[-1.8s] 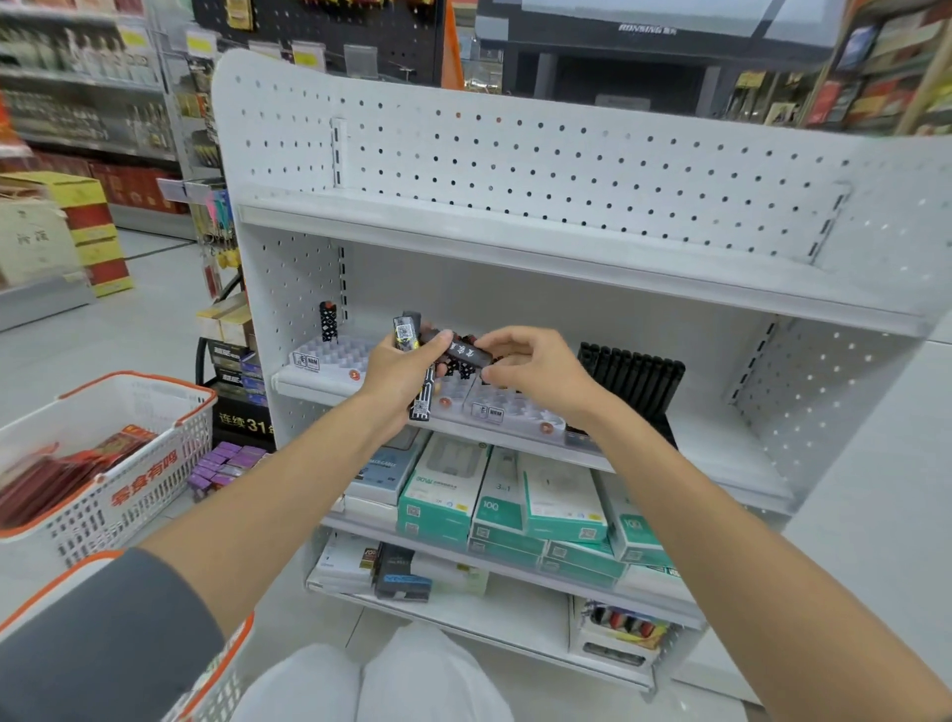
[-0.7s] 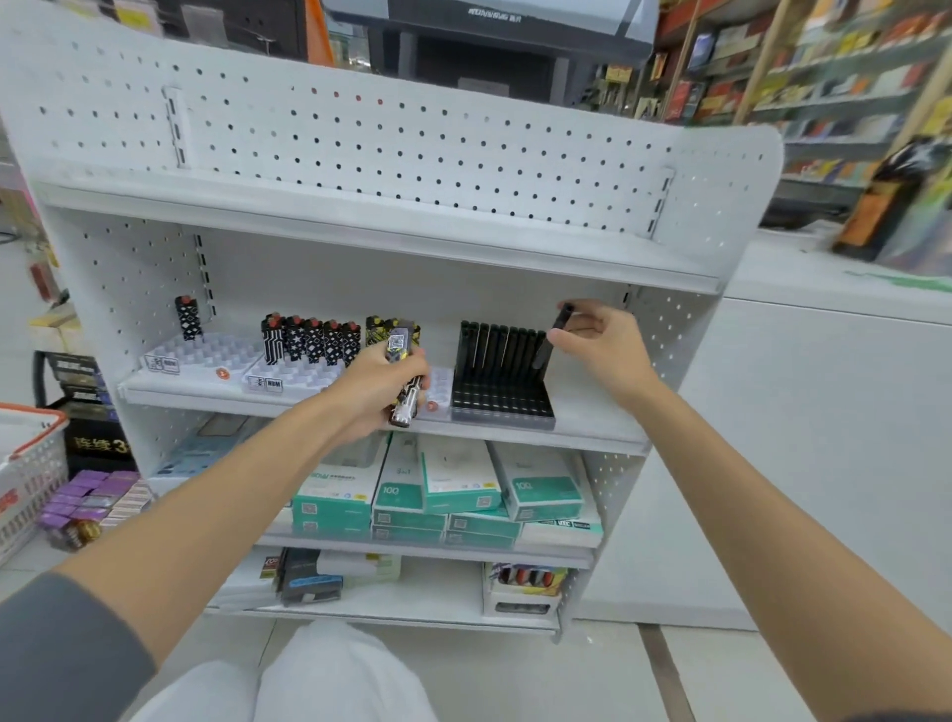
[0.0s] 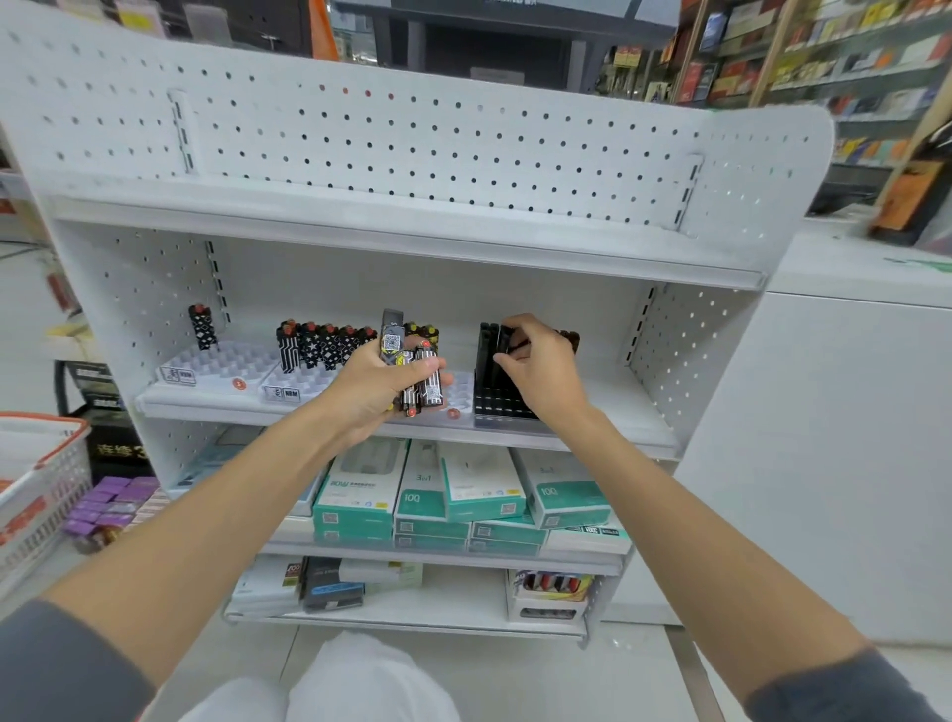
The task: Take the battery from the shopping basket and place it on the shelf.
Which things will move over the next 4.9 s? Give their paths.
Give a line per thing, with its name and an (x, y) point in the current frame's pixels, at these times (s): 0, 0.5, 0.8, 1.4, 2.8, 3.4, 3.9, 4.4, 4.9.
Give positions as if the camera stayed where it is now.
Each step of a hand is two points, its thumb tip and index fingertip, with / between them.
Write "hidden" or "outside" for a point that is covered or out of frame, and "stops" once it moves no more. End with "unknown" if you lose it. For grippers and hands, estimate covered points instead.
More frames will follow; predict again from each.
bunch of battery packs: (408, 365) (401, 367) (387, 367) (332, 337) (207, 357) (199, 327) (220, 365) (232, 361) (235, 357)
black-and-white striped battery pack: (430, 380) (422, 380) (413, 376) (370, 347) (307, 350) stops
black-and-white striped battery pack: hidden hidden hidden (345, 368) (227, 373) (269, 335) (326, 341) (326, 347) (326, 349)
yellow-and-black battery pack: hidden hidden hidden hidden hidden hidden (224, 390) (242, 371) (244, 370)
left hand: (437, 366)/(427, 349) (424, 371)/(424, 346) (412, 366)/(408, 347) (366, 339)/(358, 324) (225, 342)/(232, 339) (246, 322)/(238, 324) (242, 361)/(233, 359) (249, 347)/(257, 347) (250, 360)/(257, 347)
right hand: (498, 355)/(504, 324) (494, 356)/(497, 326) (498, 351)/(500, 311) (372, 343)/(365, 310) (306, 328)/(299, 315) (290, 351)/(285, 328) (345, 320)/(325, 317) (334, 329)/(316, 328) (335, 330)/(322, 326)

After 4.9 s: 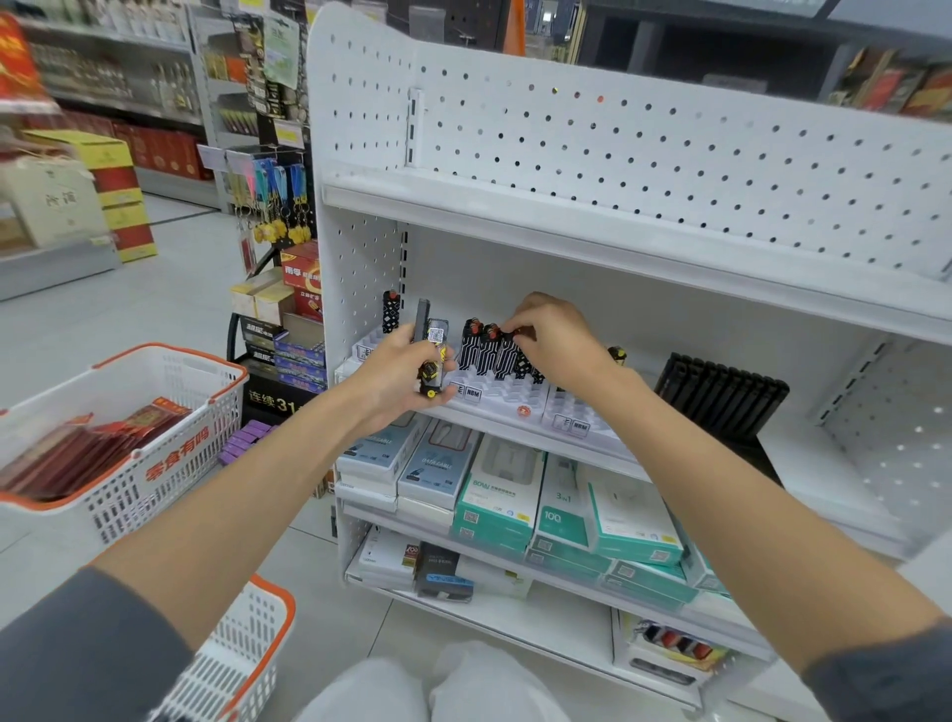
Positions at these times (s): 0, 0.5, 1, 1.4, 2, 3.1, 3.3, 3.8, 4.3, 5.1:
bunch of battery packs: (428, 348) (460, 343) (514, 322) hidden hidden hidden hidden hidden hidden hidden
yellow-and-black battery pack: (434, 362) (466, 353) (546, 358) (609, 349) (632, 371) hidden hidden hidden (636, 372) (636, 372)
black battery pack: (421, 322) (450, 323) (506, 309) (545, 331) (568, 354) (658, 353) (686, 348) (754, 368) (707, 400) (688, 398)
left hand: (443, 354)/(447, 342) (469, 350)/(463, 336) (539, 334)/(520, 311) (561, 352)/(571, 342) (574, 362)/(576, 344) (620, 355)/(636, 352) (666, 373)/(672, 360) (722, 403)/(712, 383) (665, 441)/(662, 425) (656, 429)/(653, 417)
right hand: (518, 335)/(505, 329) (522, 337)/(498, 312) (553, 384)/(547, 344) (624, 350)/(617, 335) (644, 354)/(633, 344) (676, 372)/(662, 353) (693, 369)/(692, 346) (749, 377)/(758, 336) (716, 398)/(711, 367) (697, 395)/(688, 360)

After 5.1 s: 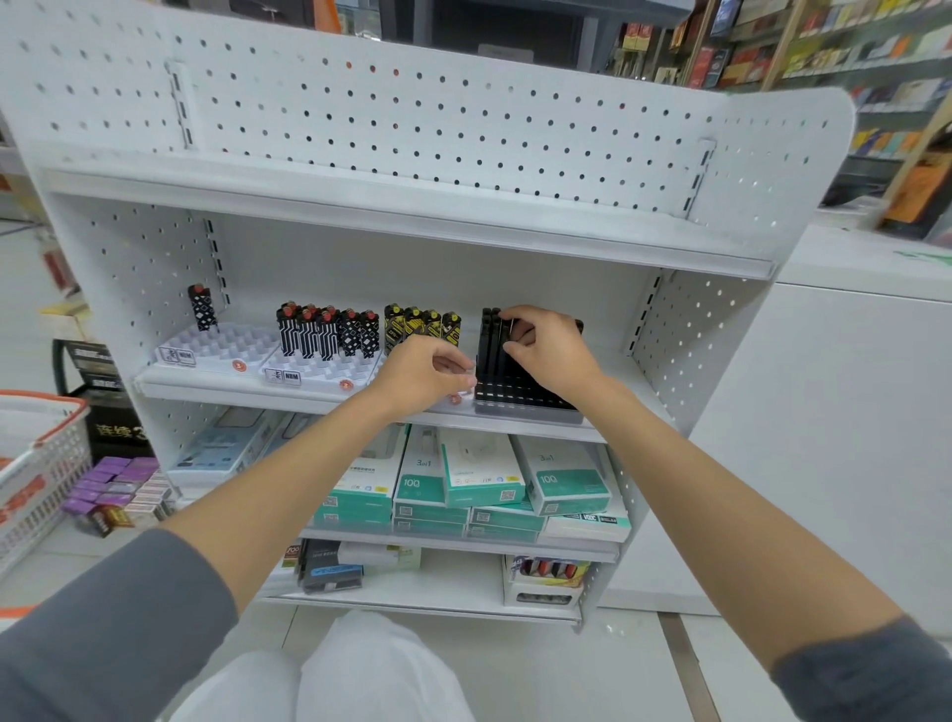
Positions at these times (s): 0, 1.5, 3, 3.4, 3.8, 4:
left hand: (474, 381)/(473, 371) outside outside outside outside outside
right hand: (510, 345)/(500, 314) outside outside outside outside outside

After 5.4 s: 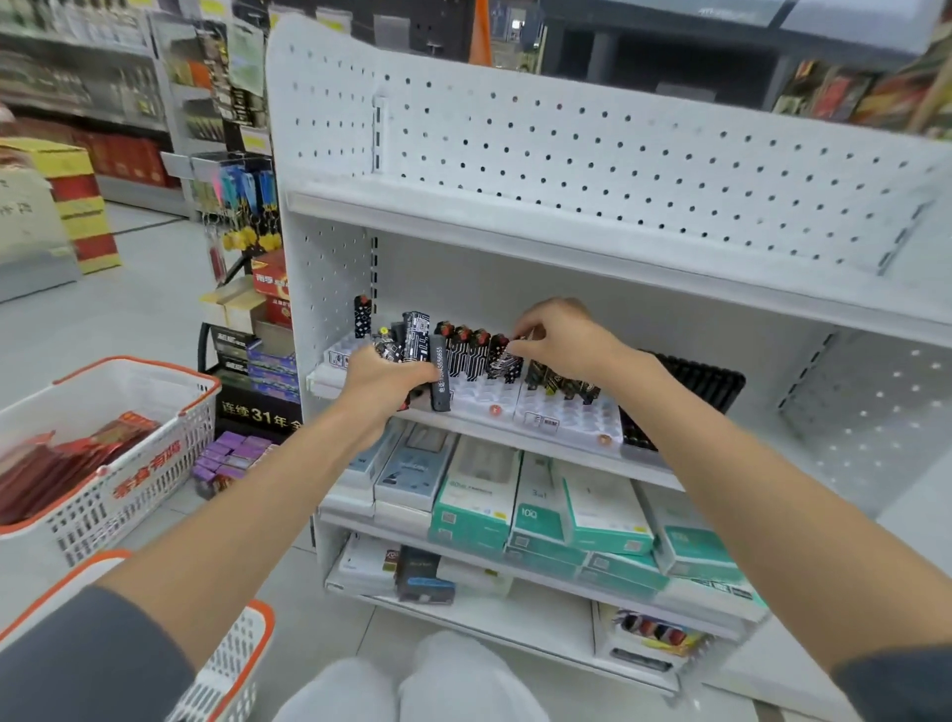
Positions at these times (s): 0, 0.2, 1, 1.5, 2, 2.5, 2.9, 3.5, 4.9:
bunch of assorted battery packs: (411, 350) (411, 350) (397, 349) (410, 338) (522, 366) (596, 386) (588, 388) (586, 387) (417, 365)
black battery pack: (439, 372) (440, 373) (433, 367) (464, 345) (585, 376) (697, 399) (673, 390) hidden hidden
black-and-white patterned battery pack: (416, 335) (417, 335) (405, 330) (418, 315) (533, 352) (611, 376) (604, 376) (601, 375) (508, 348)
left hand: (440, 373)/(414, 362) (441, 374)/(410, 364) (432, 372)/(419, 365) (454, 357)/(439, 353) (560, 396)/(515, 377) (630, 417)/(589, 387) (636, 420)/(575, 386) (625, 421)/(598, 397) (451, 368)/(432, 360)
right hand: (507, 345)/(511, 344) (498, 348)/(499, 340) (501, 332)/(489, 323) (483, 381)/(478, 357) (603, 365)/(600, 338) (709, 383)/(710, 359) (676, 377)/(674, 359) (628, 359)/(625, 339) (512, 349)/(510, 328)

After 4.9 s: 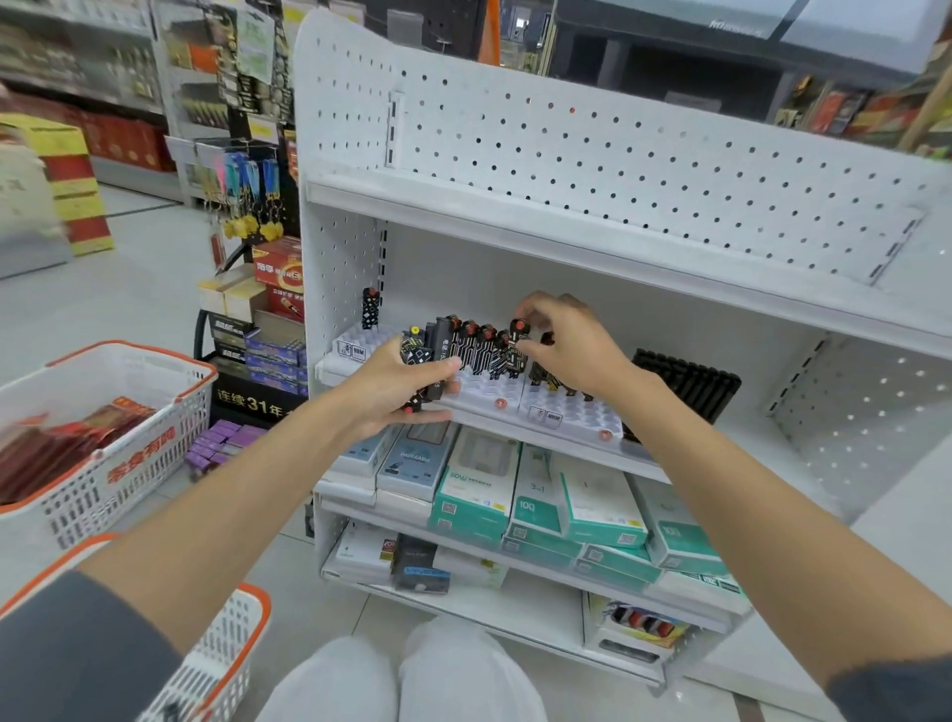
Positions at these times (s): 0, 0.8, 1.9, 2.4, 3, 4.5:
bunch of assorted battery packs: (427, 357) (418, 366) (448, 366) (590, 397) (593, 395) (609, 388)
black battery pack: (442, 348) (439, 366) (494, 365) (713, 392) (681, 392) hidden
black battery pack: hidden hidden (459, 359) (605, 401) (609, 400) (672, 404)
left hand: (460, 361)/(442, 353) (452, 379)/(434, 360) (482, 388)/(473, 374) (623, 420)/(599, 402) (628, 413)/(602, 393) (659, 409)/(638, 383)
right hand: (519, 345)/(517, 324) (523, 348)/(518, 335) (508, 362)/(501, 332) (720, 378)/(729, 358) (685, 380)/(683, 359) (676, 421)/(664, 401)

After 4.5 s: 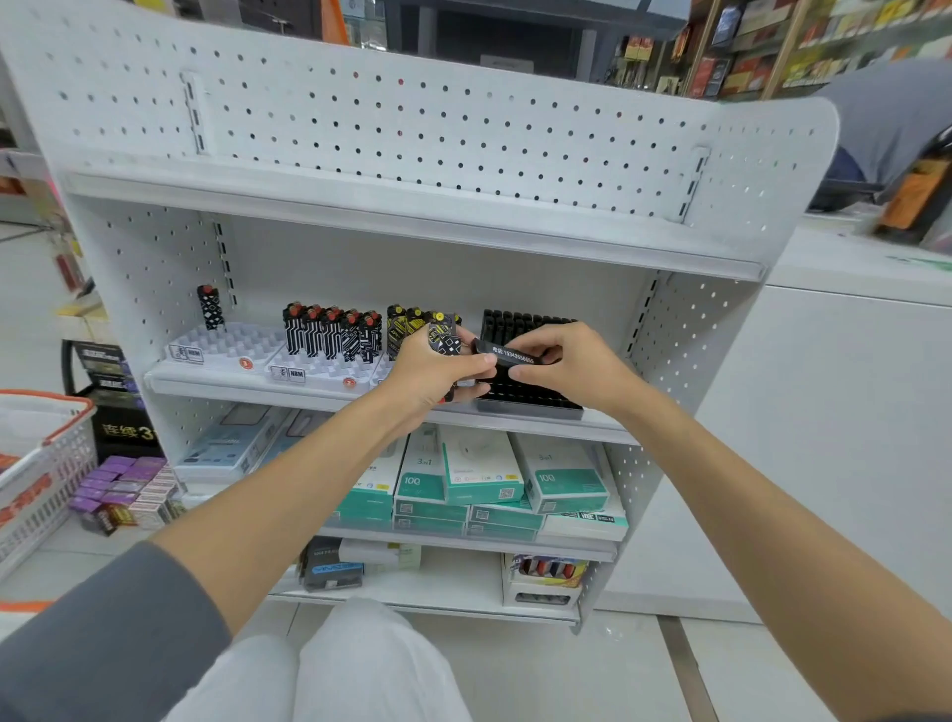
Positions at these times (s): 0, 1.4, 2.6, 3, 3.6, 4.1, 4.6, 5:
bunch of assorted battery packs: (445, 350) (441, 355) (391, 330) (295, 333) (231, 344) stops
black battery pack: (506, 356) (538, 346) hidden hidden hidden hidden hidden hidden
black polka-dot battery pack: hidden hidden (420, 342) (372, 308) (324, 327) (286, 335) stops
left hand: (492, 363)/(473, 341) (465, 329)/(462, 340) (426, 324)/(428, 328) (328, 325)/(323, 340) (249, 340)/(256, 340) (235, 355)/(249, 349) stops
right hand: (512, 372)/(501, 354) (538, 344)/(534, 316) (425, 350)/(426, 323) (384, 321)/(369, 296) (327, 318)/(323, 304) (292, 321)/(284, 313) (289, 317)/(270, 312) (301, 318)/(284, 314)

